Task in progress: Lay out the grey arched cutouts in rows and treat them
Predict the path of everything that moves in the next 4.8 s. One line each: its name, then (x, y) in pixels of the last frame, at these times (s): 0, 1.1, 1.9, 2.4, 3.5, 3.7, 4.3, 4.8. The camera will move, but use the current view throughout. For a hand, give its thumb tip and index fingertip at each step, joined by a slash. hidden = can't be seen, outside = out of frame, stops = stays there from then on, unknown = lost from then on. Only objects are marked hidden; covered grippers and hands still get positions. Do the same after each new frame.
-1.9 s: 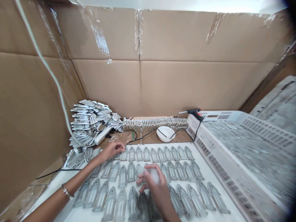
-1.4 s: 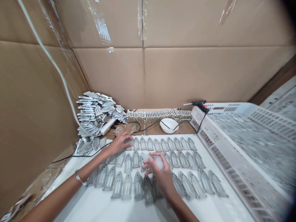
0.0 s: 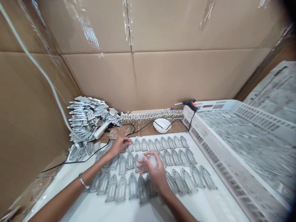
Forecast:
stack of translucent plastic film pieces: (151, 162) (153, 160) (158, 157) (161, 155) (161, 154) (161, 154) (164, 153) (168, 151)
left hand: (132, 143)/(132, 144) (139, 146)/(138, 147) (142, 161)/(142, 156) (141, 142)/(138, 140) (140, 143)/(138, 140) (146, 142)/(145, 147) (147, 141)/(146, 141) (146, 143)/(146, 143)
right hand: (144, 157)/(146, 156) (146, 155)/(148, 154) (152, 151)/(153, 152) (155, 148)/(155, 150) (154, 149)/(155, 150) (155, 149)/(155, 150) (157, 148)/(158, 149) (161, 145)/(162, 146)

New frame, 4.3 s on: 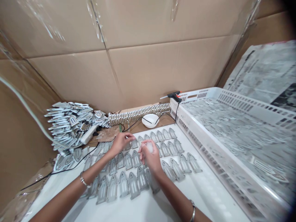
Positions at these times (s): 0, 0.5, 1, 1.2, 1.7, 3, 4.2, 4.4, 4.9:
stack of translucent plastic film pieces: (149, 147) (152, 145) (148, 147) (144, 151) (138, 158) (159, 146) (160, 147) (162, 145) (164, 144)
left hand: (135, 138)/(134, 138) (135, 140)/(135, 141) (141, 141)/(140, 141) (144, 151)/(140, 147) (134, 153)/(129, 153) (143, 139)/(140, 140) (157, 145)/(153, 145) (154, 143)/(150, 143) (152, 145)/(149, 145)
right hand: (142, 143)/(143, 144) (146, 140)/(147, 141) (140, 144)/(142, 145) (134, 153)/(136, 153) (131, 160)/(127, 159) (151, 146)/(151, 144) (152, 148)/(155, 147) (154, 145)/(155, 145) (155, 143)/(156, 143)

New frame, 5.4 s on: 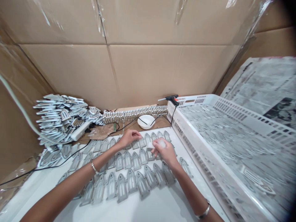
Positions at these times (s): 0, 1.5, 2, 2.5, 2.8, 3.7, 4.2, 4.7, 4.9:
stack of translucent plastic film pieces: (161, 144) (167, 142) (169, 140) (169, 140) (170, 140) (168, 140) (176, 139) stops
left hand: (143, 137)/(141, 137) (147, 139)/(147, 133) (150, 136)/(146, 136) (150, 136)/(149, 137) (149, 138)/(148, 136) (158, 141)/(154, 141) (152, 140)/(154, 138) (158, 136)/(155, 136) (158, 135)/(155, 135)
right hand: (152, 143)/(154, 144) (158, 138)/(160, 140) (160, 137)/(162, 140) (161, 137)/(162, 139) (161, 137)/(163, 139) (160, 138)/(161, 140) (168, 134)/(168, 135) stops

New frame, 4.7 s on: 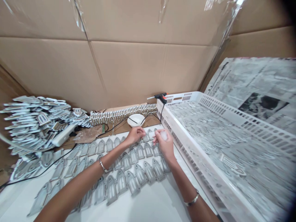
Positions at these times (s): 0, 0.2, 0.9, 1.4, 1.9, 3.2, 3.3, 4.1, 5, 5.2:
stack of translucent plastic film pieces: (163, 135) (163, 135) (161, 135) (159, 137) (157, 138) (170, 132) (170, 132) (167, 133) (174, 131) (174, 132)
left hand: (148, 134)/(145, 134) (148, 133)/(146, 133) (151, 131)/(152, 133) (153, 137)/(149, 137) (151, 141)/(147, 141) (152, 134)/(153, 132) (152, 134)/(152, 133) (159, 135)/(157, 134) (159, 133)/(157, 131) (158, 134)/(157, 131)
right hand: (156, 131)/(157, 133) (156, 131)/(157, 133) (155, 132)/(156, 134) (152, 134)/(153, 136) (150, 136)/(151, 138) (162, 127)/(163, 129) (163, 127)/(163, 129) (160, 130)/(161, 132) (166, 126)/(168, 130) (167, 127)/(168, 131)

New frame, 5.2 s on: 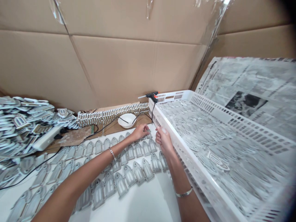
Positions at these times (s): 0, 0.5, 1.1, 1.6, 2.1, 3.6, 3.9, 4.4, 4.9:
stack of translucent plastic film pieces: (163, 131) (156, 136) (128, 151) (99, 155) (79, 170) (93, 169) (94, 167) (94, 167) (96, 166)
left hand: (149, 134)/(148, 131) (149, 128)/(149, 127) (124, 150)/(122, 151) (84, 159)/(84, 162) (67, 175)/(72, 180) (36, 171)/(39, 173) (36, 171)/(39, 173) (36, 172)/(38, 173) (37, 172)/(42, 173)
right hand: (156, 126)/(157, 130) (154, 129)/(152, 129) (122, 148)/(123, 145) (87, 156)/(93, 153) (65, 173)/(67, 177) (84, 169)/(84, 172) (84, 169)/(85, 171) (84, 168)/(86, 170) (86, 167)/(87, 169)

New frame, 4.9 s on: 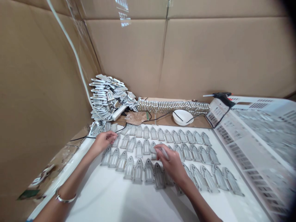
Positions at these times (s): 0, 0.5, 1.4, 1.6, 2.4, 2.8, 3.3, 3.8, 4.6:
stack of translucent plastic film pieces: (165, 153) (165, 153) (165, 152) (158, 157) (145, 156) (146, 157) (150, 160) (152, 162) (153, 161)
translucent plastic film piece: hidden hidden hidden hidden (139, 155) (126, 143) (123, 140) (124, 142) (124, 143)
left hand: (118, 136)/(117, 138) (117, 139)/(119, 137) (123, 141)/(124, 140) (138, 157)/(138, 153) (136, 153)/(140, 155) (127, 139)/(127, 140) (125, 141)/(124, 141) (125, 141)/(123, 143) (125, 143)/(122, 146)
right hand: (158, 150)/(155, 151) (158, 150)/(155, 151) (157, 149)/(154, 151) (150, 154)/(148, 157) (146, 161)/(143, 163) (146, 161)/(143, 164) (146, 162)/(143, 164) stops

